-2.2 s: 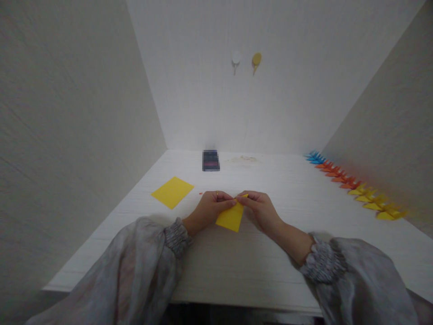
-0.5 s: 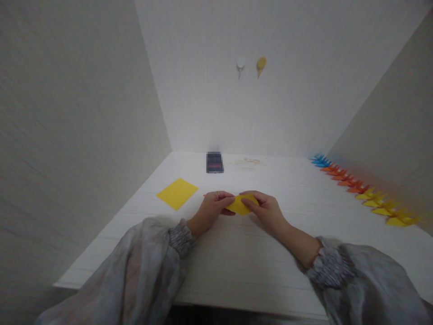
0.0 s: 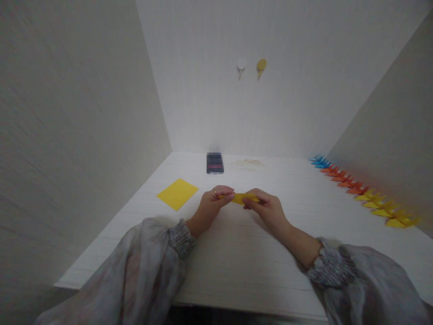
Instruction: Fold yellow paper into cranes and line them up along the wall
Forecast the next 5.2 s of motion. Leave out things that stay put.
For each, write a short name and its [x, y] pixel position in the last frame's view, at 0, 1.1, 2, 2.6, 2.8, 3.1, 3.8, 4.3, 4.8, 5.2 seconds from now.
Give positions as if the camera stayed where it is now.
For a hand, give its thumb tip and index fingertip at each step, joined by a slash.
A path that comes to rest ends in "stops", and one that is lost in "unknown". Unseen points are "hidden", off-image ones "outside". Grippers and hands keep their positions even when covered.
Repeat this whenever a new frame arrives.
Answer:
yellow origami paper: [242, 199] [238, 206] [236, 209] [235, 209] [235, 210] [235, 211] stops
left hand: [233, 196]/[235, 195] [237, 201]/[236, 200] [235, 198]/[237, 201] [234, 196]/[237, 199] [234, 196]/[237, 199] [235, 197]/[236, 200] [237, 203]/[237, 204] stops
right hand: [245, 200]/[243, 200] [243, 201]/[245, 193] [248, 205]/[236, 201] [249, 206]/[235, 201] [249, 206]/[234, 201] [249, 207]/[233, 203] [238, 206]/[238, 211] [238, 207]/[239, 210] [238, 208]/[239, 210] [241, 205]/[241, 208]

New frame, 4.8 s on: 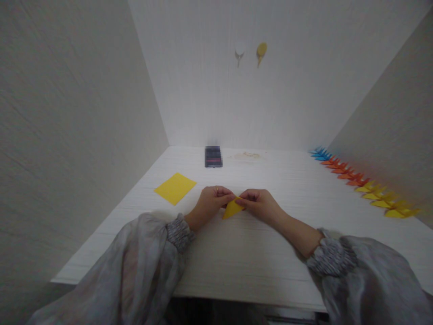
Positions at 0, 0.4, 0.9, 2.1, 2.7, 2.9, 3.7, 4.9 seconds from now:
yellow origami paper: [233, 208] [234, 206] [233, 202] [231, 197] [233, 203] [233, 203] [234, 206] [236, 212]
left hand: [235, 196]/[233, 197] [235, 196]/[235, 197] [233, 192]/[232, 194] [229, 189]/[228, 190] [232, 192]/[232, 193] [232, 192]/[231, 194] [233, 195]/[232, 197] [237, 200]/[236, 202]
right hand: [236, 201]/[238, 203] [239, 198]/[240, 201] [241, 195]/[238, 200] [247, 194]/[243, 195] [243, 194]/[240, 200] [241, 196]/[240, 201] [242, 201]/[249, 206] [237, 202]/[240, 206]

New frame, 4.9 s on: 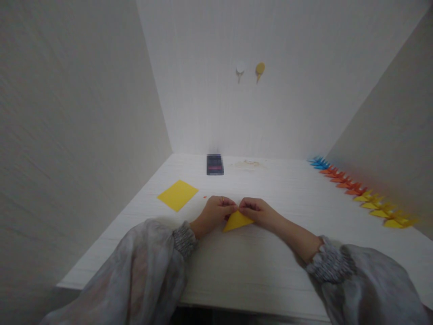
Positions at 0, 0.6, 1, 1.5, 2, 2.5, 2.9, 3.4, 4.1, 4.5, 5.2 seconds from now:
yellow origami paper: [237, 220] [232, 214] [239, 212] [241, 209] [239, 210] [242, 209] [238, 211] [232, 213] [235, 212] [236, 210] [237, 206]
left hand: [238, 209]/[237, 211] [231, 203]/[230, 202] [235, 215]/[239, 208] [239, 222]/[241, 207] [238, 226]/[239, 217] [240, 226]/[239, 217] [239, 226]/[246, 209] [239, 223]/[239, 208] [237, 227]/[234, 208] [232, 228]/[228, 218] [238, 216]/[236, 202]
right hand: [238, 210]/[241, 215] [246, 214]/[248, 218] [248, 212]/[249, 216] [248, 206]/[245, 207] [253, 222]/[244, 214] [260, 218]/[253, 217] [238, 221]/[228, 202] [236, 221]/[229, 206] [235, 219]/[233, 203] [238, 216]/[237, 199] [241, 209]/[237, 197]

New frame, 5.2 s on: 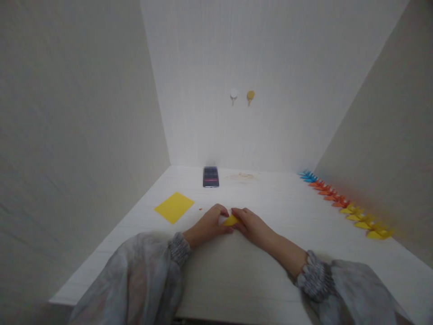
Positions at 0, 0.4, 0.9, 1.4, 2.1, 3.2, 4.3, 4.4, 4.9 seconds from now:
yellow origami paper: [231, 220] [227, 211] [226, 201] [227, 202] [229, 204] [228, 208] [240, 208] [237, 212] [238, 216]
left hand: [232, 231]/[229, 216] [228, 211]/[228, 211] [225, 200]/[222, 200] [230, 205]/[228, 204] [230, 206]/[229, 205] [227, 208]/[227, 198] [230, 204]/[233, 203] [231, 203]/[235, 204] [235, 207]/[240, 206]
right hand: [235, 223]/[231, 212] [232, 220]/[229, 215] [229, 209]/[225, 204] [230, 212]/[227, 203] [230, 213]/[227, 204] [231, 211]/[229, 203] [238, 208]/[235, 196] [237, 209]/[233, 196] [237, 210]/[235, 206]

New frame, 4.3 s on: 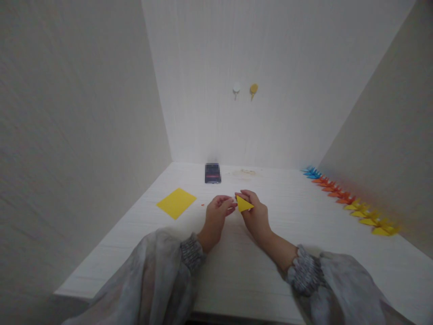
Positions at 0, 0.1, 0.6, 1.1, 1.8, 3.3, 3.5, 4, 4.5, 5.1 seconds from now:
yellow origami paper: [244, 204] [241, 208] [243, 211] [240, 213] [240, 213] [236, 215] [236, 216] [235, 226] stops
left hand: [235, 201]/[237, 199] [235, 199]/[239, 200] [239, 203]/[244, 202] [236, 200]/[240, 205] [236, 200]/[237, 205] [239, 209]/[235, 204] [238, 210]/[233, 204] [233, 221]/[232, 217] [231, 223]/[231, 222] [227, 227]/[227, 223]
right hand: [242, 204]/[239, 193] [241, 205]/[237, 193] [242, 207]/[239, 202] [241, 209]/[237, 209] [243, 209]/[238, 209] [238, 205]/[238, 206] [238, 207]/[237, 209] [238, 217]/[235, 218] [237, 222]/[231, 218] [238, 222]/[232, 218]

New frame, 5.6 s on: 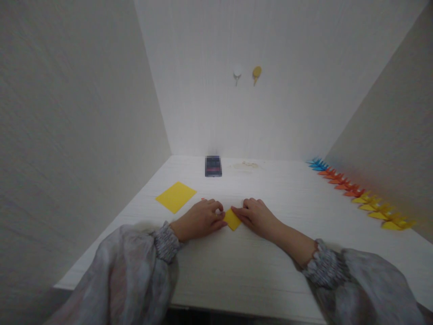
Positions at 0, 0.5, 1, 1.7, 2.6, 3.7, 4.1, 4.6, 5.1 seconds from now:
left hand: [226, 225]/[225, 219] [229, 225]/[231, 224] [232, 230]/[239, 221] [232, 234]/[238, 225] [235, 218]/[239, 220] [224, 217]/[236, 216] [228, 223]/[234, 216] stops
right hand: [237, 216]/[230, 210] [236, 218]/[233, 214] [239, 223]/[233, 212] [242, 234]/[232, 212] [240, 214]/[242, 210] [248, 227]/[230, 228] [251, 233]/[230, 226] [252, 221]/[240, 216] [250, 222]/[240, 216]

